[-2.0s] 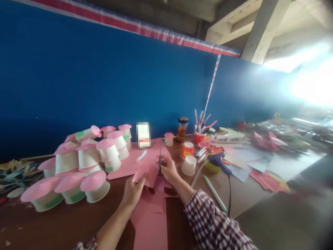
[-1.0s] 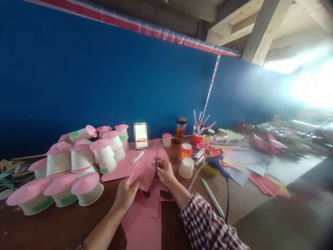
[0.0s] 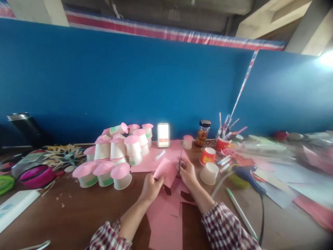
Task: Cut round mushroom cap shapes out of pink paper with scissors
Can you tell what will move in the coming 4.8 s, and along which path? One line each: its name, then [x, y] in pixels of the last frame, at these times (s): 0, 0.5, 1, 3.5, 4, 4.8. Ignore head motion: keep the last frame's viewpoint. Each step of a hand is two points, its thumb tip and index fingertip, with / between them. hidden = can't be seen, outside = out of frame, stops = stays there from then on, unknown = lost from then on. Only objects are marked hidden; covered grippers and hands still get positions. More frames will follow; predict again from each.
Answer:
scissors: [180, 161] [180, 162] [180, 162] [168, 172] stops
small pink paper piece: [166, 171] [167, 171] [167, 171] hidden [154, 164] [153, 164]
right hand: [174, 163]/[177, 158] [174, 163]/[177, 159] [174, 163]/[177, 159] [163, 175]/[164, 174] stops

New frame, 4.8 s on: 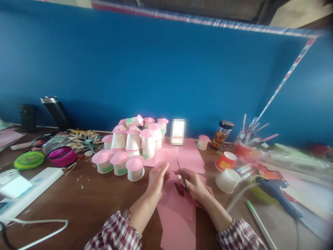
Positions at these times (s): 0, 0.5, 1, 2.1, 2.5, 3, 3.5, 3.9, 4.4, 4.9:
left hand: [168, 162]/[166, 165] [168, 163]/[167, 166] [168, 163]/[167, 164] [172, 164]/[170, 170] [172, 164]/[170, 168] [171, 164]/[170, 169] [172, 165]/[170, 171] stops

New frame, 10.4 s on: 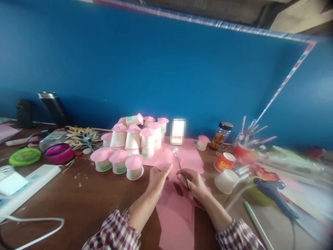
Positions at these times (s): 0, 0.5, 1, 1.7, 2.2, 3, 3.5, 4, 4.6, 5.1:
left hand: [172, 165]/[167, 175] [171, 164]/[166, 175] [170, 164]/[169, 172] [169, 162]/[169, 169] [171, 164]/[168, 174] [171, 164]/[169, 172] stops

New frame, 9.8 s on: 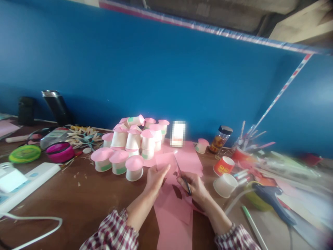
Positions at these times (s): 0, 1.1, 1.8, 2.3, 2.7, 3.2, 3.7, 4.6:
left hand: [169, 164]/[170, 166] [171, 166]/[170, 170] [172, 166]/[171, 171] [175, 167]/[171, 173] [175, 167]/[172, 172] [174, 167]/[169, 175] stops
right hand: [178, 178]/[180, 185] [178, 179]/[177, 181] [178, 178]/[178, 180] [179, 178]/[177, 179] [179, 178]/[178, 179] [179, 178]/[179, 181] stops

